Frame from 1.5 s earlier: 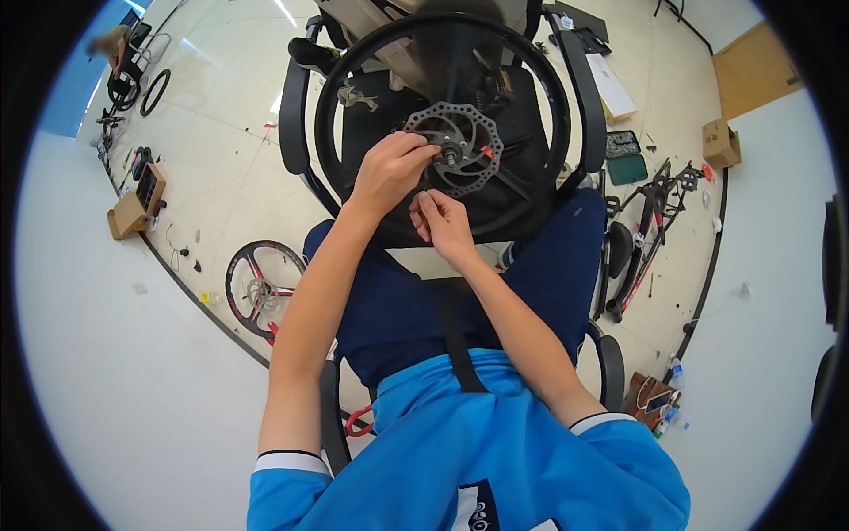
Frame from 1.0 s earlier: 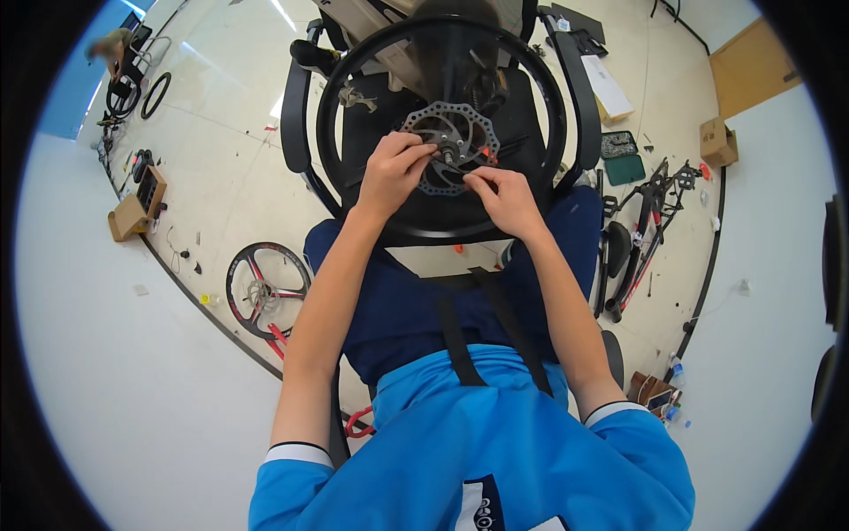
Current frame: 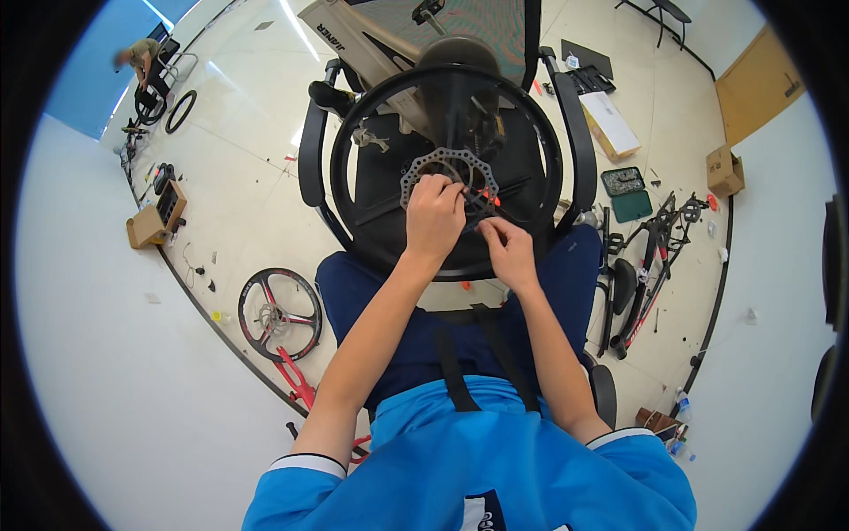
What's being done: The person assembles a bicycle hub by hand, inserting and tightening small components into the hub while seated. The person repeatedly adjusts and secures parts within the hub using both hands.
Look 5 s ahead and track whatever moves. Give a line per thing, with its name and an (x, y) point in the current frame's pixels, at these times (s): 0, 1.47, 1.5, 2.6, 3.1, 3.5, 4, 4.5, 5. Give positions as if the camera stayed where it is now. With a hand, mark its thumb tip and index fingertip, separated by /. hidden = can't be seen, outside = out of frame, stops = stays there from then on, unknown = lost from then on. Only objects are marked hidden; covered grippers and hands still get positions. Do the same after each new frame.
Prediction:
black bicycle wheel with silver brake disc: (447, 175) (443, 213) (443, 213) (449, 215) (447, 196) (443, 169) stops
black L-shaped hex key: (474, 214) (472, 221) (472, 221) (497, 200) (498, 169) (485, 148) (497, 167) (465, 180) (460, 178)
left hand: (460, 193)/(460, 186) (457, 230)/(456, 221) (456, 231)/(455, 222) (425, 208)/(436, 219) (416, 190)/(429, 212) (409, 159)/(416, 184) (422, 156)/(421, 175) (446, 184)/(442, 170) (438, 176)/(439, 169)
right hand: (483, 223)/(481, 228) (488, 212)/(491, 214) (488, 214)/(491, 216) (510, 198)/(502, 203) (517, 177)/(506, 182) (501, 154)/(490, 161) (510, 160)/(499, 163) (485, 184)/(479, 188) (482, 183)/(475, 186)

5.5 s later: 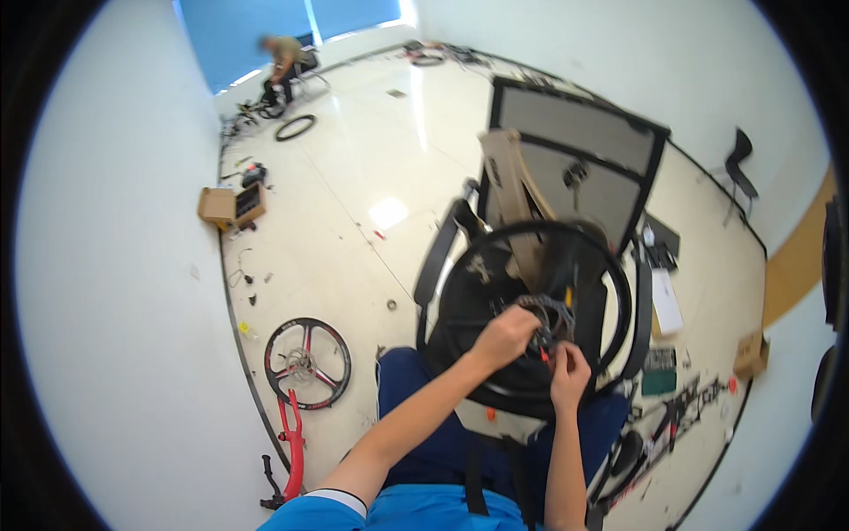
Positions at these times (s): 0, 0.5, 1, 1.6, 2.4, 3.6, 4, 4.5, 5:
black L-shaped hex key: (549, 337) (543, 339) (550, 333) (550, 332) (549, 337) (538, 307) (557, 355) (545, 357) (542, 359)
left hand: (531, 328)/(536, 323) (534, 328)/(539, 322) (534, 327)/(537, 320) (535, 327)/(535, 323) (537, 344)/(537, 324) (552, 330)/(549, 325) (541, 346)/(545, 340) stops
right hand: (560, 345)/(555, 345) (542, 353)/(533, 359) (564, 336)/(564, 340) (562, 335)/(562, 341) (584, 328)/(564, 334) (527, 285)/(536, 292) (570, 367)/(561, 361) (546, 371)/(543, 365) (541, 371)/(538, 363)

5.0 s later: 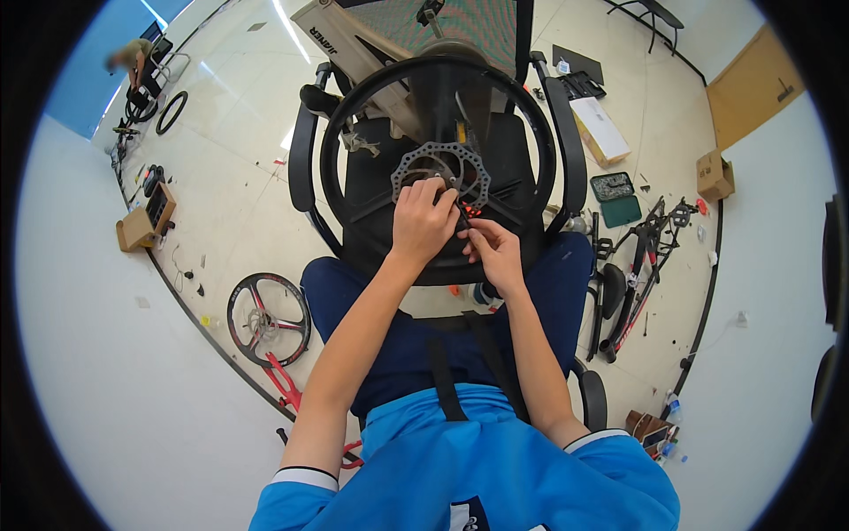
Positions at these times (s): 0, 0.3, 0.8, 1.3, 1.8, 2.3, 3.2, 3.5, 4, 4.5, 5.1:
black L-shaped hex key: (464, 216) (473, 209) (483, 195) (468, 205) (470, 211) (482, 186) (463, 219) (459, 222) (486, 200) (467, 244) (446, 229)
left hand: (450, 204)/(454, 191) (453, 203)/(455, 195) (462, 194)/(463, 184) (456, 192)/(457, 183) (460, 196)/(461, 183) (460, 191)/(456, 182) (455, 204)/(456, 195) (455, 204)/(458, 192) (455, 202)/(457, 193) (447, 227)/(447, 219) (443, 210)/(446, 203)
right hand: (470, 230)/(464, 222) (486, 219)/(483, 219) (502, 201)/(495, 199) (477, 216)/(473, 212) (470, 217)/(465, 210) (500, 189)/(502, 186) (464, 242)/(464, 234) (457, 236)/(455, 232) (510, 200)/(510, 197) (482, 262)/(485, 263) (443, 251)/(448, 251)

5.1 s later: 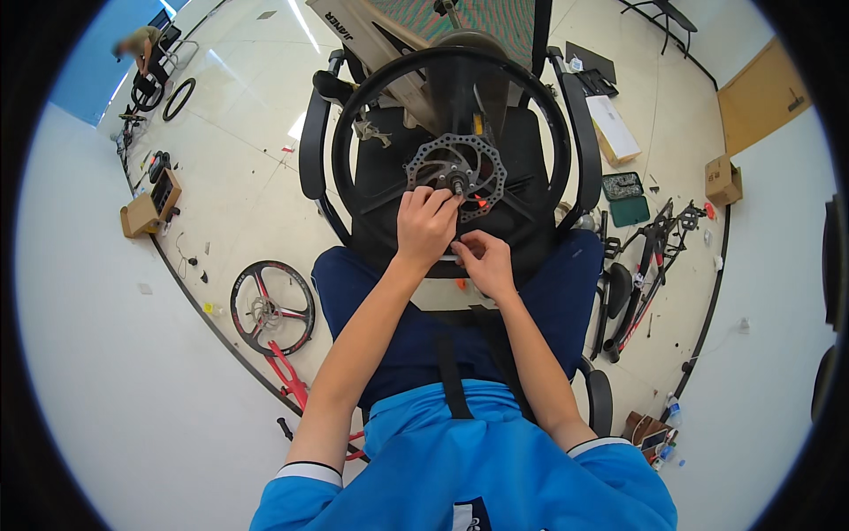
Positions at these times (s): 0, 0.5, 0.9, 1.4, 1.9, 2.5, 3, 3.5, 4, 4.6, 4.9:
black L-shaped hex key: (458, 223) (472, 220) (483, 202) (443, 227) (469, 216) (477, 203) (437, 222) (441, 215) (467, 214) (467, 214) (483, 202)
left hand: (455, 203)/(459, 196) (455, 203)/(456, 199) (451, 203)/(453, 196) (439, 199)/(444, 192) (441, 197)/(444, 192) (440, 196)/(443, 189) (439, 187)/(443, 179) (437, 186)/(443, 179) (440, 187)/(446, 179) (465, 182)/(468, 174) (461, 185)/(462, 176)
right hand: (454, 245)/(458, 245) (489, 233)/(490, 234) (509, 208)/(510, 209) (442, 247)/(441, 246) (487, 234)/(484, 233) (498, 219)/(494, 218) (430, 242)/(430, 242) (438, 241)/(438, 241) (478, 238)/(478, 237) (460, 234)/(459, 234) (497, 225)/(498, 221)

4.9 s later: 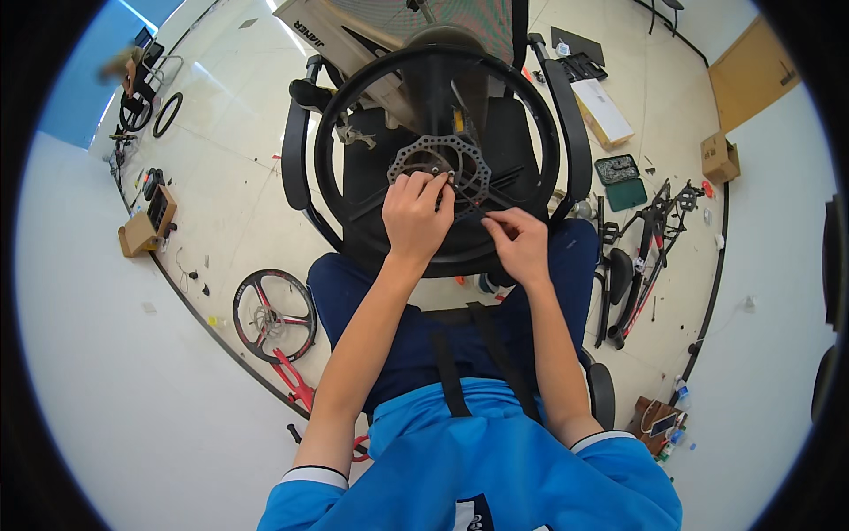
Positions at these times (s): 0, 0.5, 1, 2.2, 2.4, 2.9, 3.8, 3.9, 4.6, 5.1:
black L-shaped hex key: (470, 200) (469, 173) (469, 183) (440, 147) (405, 143) (381, 223) (449, 228) stops
left hand: (445, 185)/(445, 176) (438, 178)/(434, 173) (439, 179)/(437, 175) (444, 171)/(436, 179) (446, 172)/(435, 180) (413, 234)/(409, 234) (451, 248)/(452, 251) (452, 247)/(453, 250) (447, 242)/(460, 246) (452, 235)/(460, 243)
right hand: (486, 222)/(487, 217) (502, 177)/(501, 168) (495, 194)/(496, 186) (445, 125)/(434, 113) (402, 138)/(387, 117) (388, 208)/(368, 203) (449, 203)/(446, 214) (449, 204)/(446, 213) (451, 203)/(441, 212) (450, 200)/(446, 218)

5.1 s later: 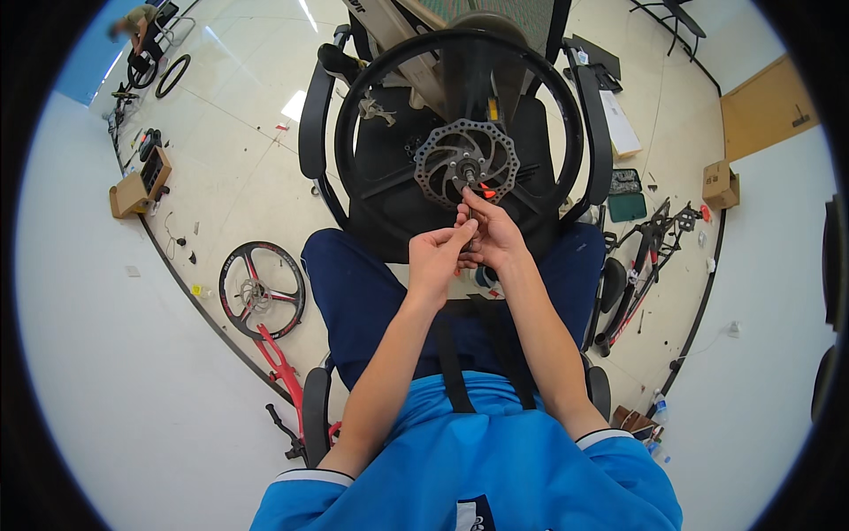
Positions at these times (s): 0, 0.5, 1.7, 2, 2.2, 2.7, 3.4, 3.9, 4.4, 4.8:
black L-shaped hex key: (468, 216) (479, 222) (465, 211) (459, 224) (463, 215) (474, 220) (476, 219) (474, 224) (487, 232) (489, 223)
left hand: (470, 223)/(476, 232) (467, 221)/(483, 228) (470, 210)/(478, 227) (458, 207)/(474, 214) (459, 207)/(472, 209) (469, 202)/(475, 214) (471, 201)/(474, 208) (468, 211)/(478, 215) (480, 209)/(491, 213) (481, 205)/(490, 211)
right hand: (468, 188)/(462, 205) (478, 196)/(466, 204) (468, 190)/(461, 207) (467, 187)/(453, 200) (473, 191)/(453, 195) (474, 188)/(460, 200) (477, 189)/(463, 197) (475, 191)/(464, 202) (486, 241)/(494, 240) (491, 230)/(495, 234)

